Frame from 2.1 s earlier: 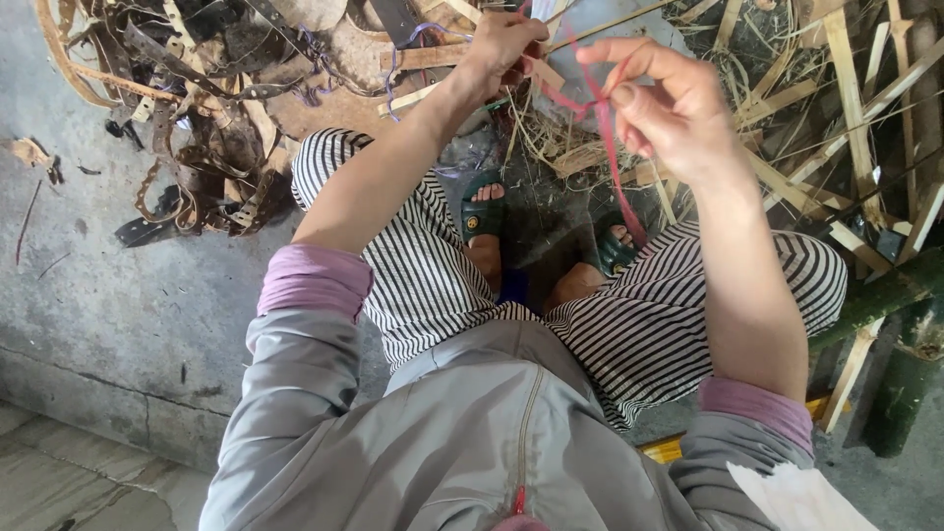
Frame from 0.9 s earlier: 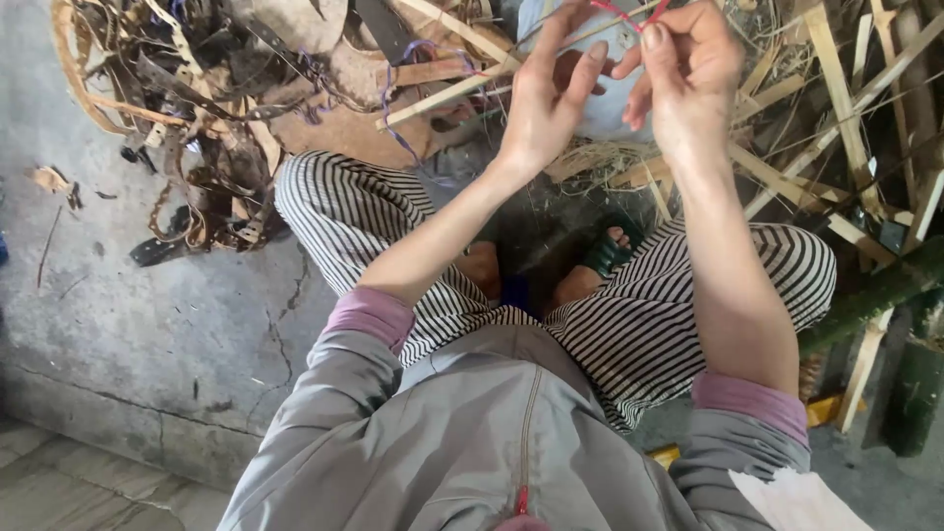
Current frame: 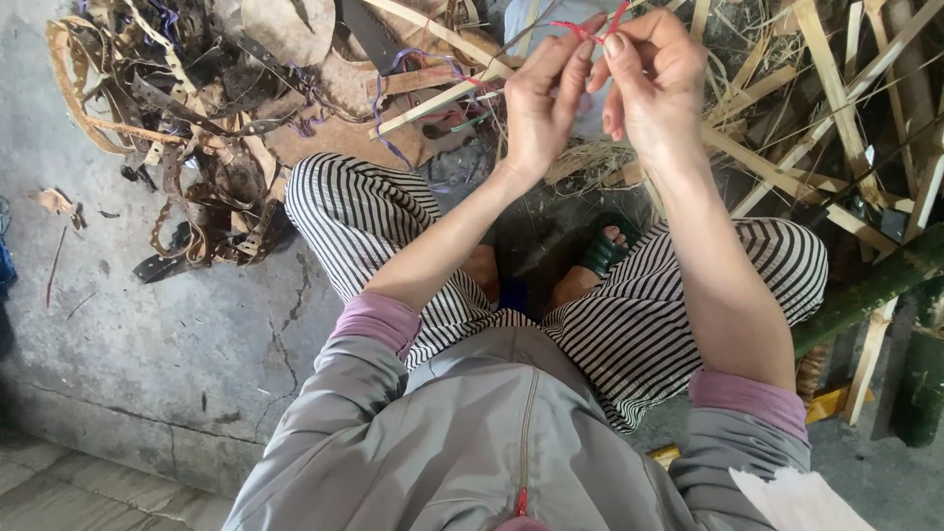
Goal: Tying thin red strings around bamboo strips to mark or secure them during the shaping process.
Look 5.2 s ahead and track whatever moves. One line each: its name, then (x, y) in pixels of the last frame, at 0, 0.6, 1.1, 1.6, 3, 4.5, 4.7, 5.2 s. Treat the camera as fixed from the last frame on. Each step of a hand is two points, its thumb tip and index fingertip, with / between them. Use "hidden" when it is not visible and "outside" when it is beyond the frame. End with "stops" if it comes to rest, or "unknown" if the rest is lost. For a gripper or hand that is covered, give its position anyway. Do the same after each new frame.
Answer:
thin red plastic string: (590, 34) (571, 60) (567, 62) (565, 42) (596, 58) (554, 73) (555, 75) (566, 59)
left hand: (587, 56)/(594, 26) (568, 25)/(546, 38) (590, 63)/(588, 77) (556, 7)/outside (568, 59)/(580, 31) (568, 53)/(564, 61) (572, 59)/(566, 65) outside/(534, 8)
right hand: (611, 35)/(603, 44) (582, 63)/(576, 69) (596, 56)/(596, 62) (629, 44)/(617, 46) (614, 52)/(615, 58) (596, 67)/(598, 77) (595, 73)/(603, 80) (621, 57)/(617, 69)

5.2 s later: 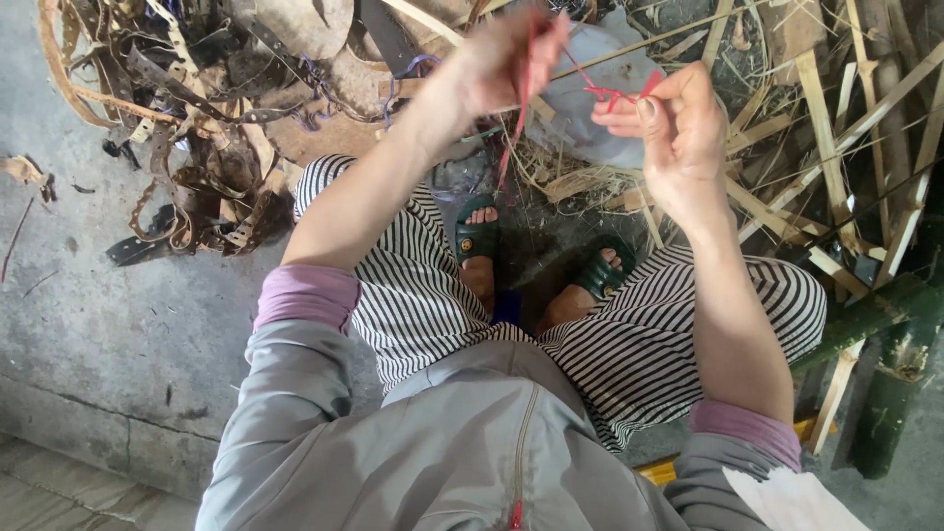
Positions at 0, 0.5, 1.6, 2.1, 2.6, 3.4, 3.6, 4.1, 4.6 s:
thin red plastic string: (593, 87) (636, 80) (640, 54) (613, 77) (582, 102) (610, 75) (625, 82) (616, 47) (621, 41)
right hand: (652, 92)/(646, 103) (712, 89)/(699, 93) (678, 69)/(671, 70) (646, 81)/(636, 86) (627, 101)/(618, 110) (686, 87)/(675, 89) (767, 58)/(756, 55) (652, 71)/(648, 67) (653, 64)/(649, 65)

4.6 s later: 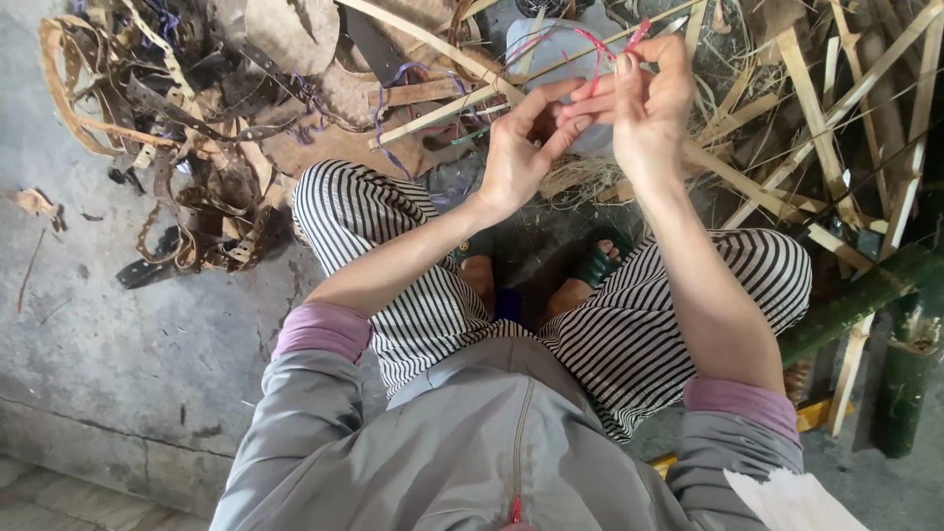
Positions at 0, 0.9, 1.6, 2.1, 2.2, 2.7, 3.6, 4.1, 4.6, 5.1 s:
thin red plastic string: (593, 41) (570, 94) (622, 51) (626, 61) (612, 52) (605, 61) (608, 55) (590, 84) (579, 89) (553, 104)
left hand: (584, 126)/(577, 85) (588, 60)/(586, 64) (557, 60)/(541, 82) (484, 18)/outside (513, 37)/outside (574, 64)/(585, 43) (581, 67)/(586, 65) (581, 89)/(578, 86) (566, 91)/(564, 88) (557, 69)/(554, 78)
right hand: (626, 60)/(623, 62) (595, 91)/(590, 95) (737, 18)/(728, 23) (715, 35)/(702, 35) (674, 50)/(658, 54) (637, 57)/(623, 65) (601, 73)/(600, 80) (594, 81)/(595, 84) (597, 79)/(599, 87) (577, 101)/(579, 112)

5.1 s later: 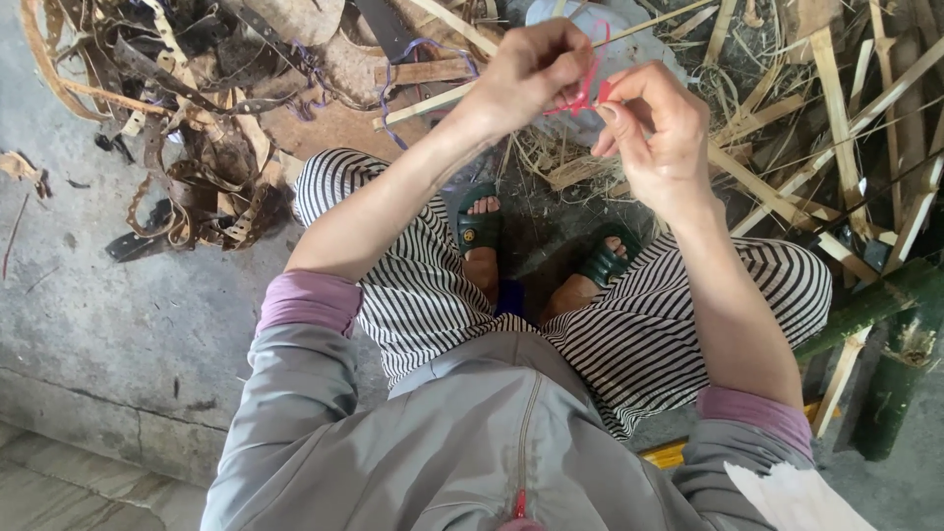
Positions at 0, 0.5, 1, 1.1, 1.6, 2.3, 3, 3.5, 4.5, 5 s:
thin red plastic string: (581, 100) (570, 110) (587, 95) (596, 91) (666, 56) (585, 118) (672, 48) (624, 45) (591, 100) (622, 86)
left hand: (589, 63)/(584, 72) (566, 37)/(575, 49) outside (419, 25)/(413, 12) (632, 138)/(640, 109) (616, 48)/(617, 59) (514, 6)/(495, 19) (569, 94)/(586, 89) (610, 40)/(612, 61) (607, 72)/(596, 81)
right hand: (608, 99)/(609, 112) (586, 110)/(588, 116) (628, 104)/(620, 113) (645, 90)/(635, 101) (699, 62)/(688, 63) (624, 106)/(627, 114) (780, 49)/(772, 54) (672, 48)/(661, 53) (621, 93)/(613, 100) (672, 80)/(665, 83)

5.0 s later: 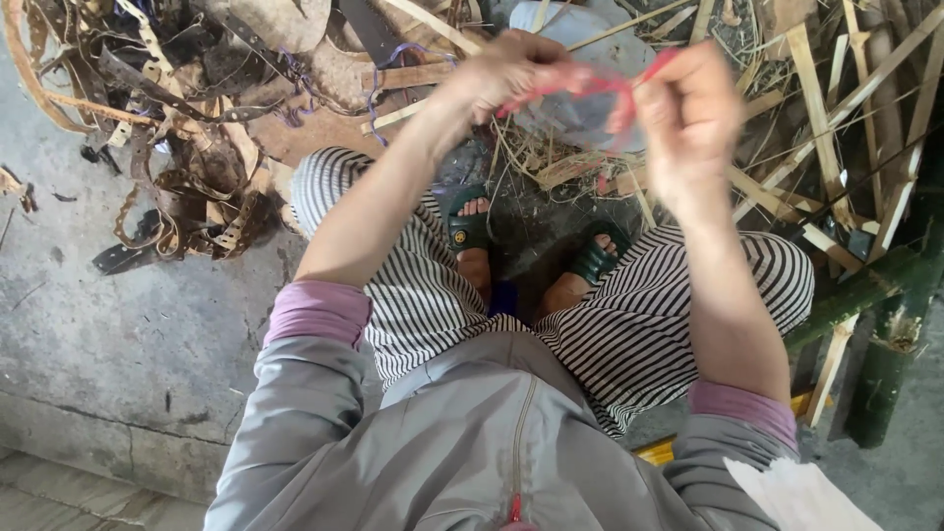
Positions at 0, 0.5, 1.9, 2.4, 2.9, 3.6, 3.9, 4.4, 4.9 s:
thin red plastic string: (602, 86) (612, 51) (579, 115) (585, 133) (588, 134) (582, 98) (579, 89) (665, 96) (593, 70)
left hand: (588, 72)/(577, 82) (472, 38)/(499, 16) (580, 108)/(579, 111) (584, 106)/(594, 102) (584, 105)/(583, 101) (570, 104)/(569, 104) (569, 97)/(569, 102) (529, 145)/(529, 143) (545, 120)/(537, 120)
right hand: (649, 78)/(643, 82) (665, 52)/(651, 59) (584, 94)/(590, 70) (612, 103)/(599, 55) (606, 103)/(593, 64) (590, 101)/(602, 79) (585, 98)/(591, 94) unknown

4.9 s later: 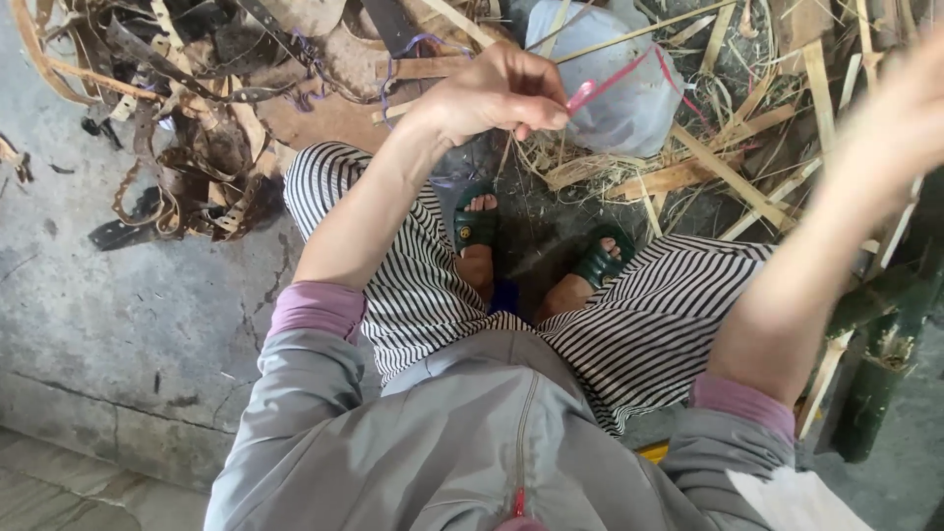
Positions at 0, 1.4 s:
thin red plastic string: (619, 74) (605, 115)
left hand: (567, 121)/(559, 121) (607, 120)/(606, 117)
right hand: (940, 43)/outside (599, 149)/(589, 138)

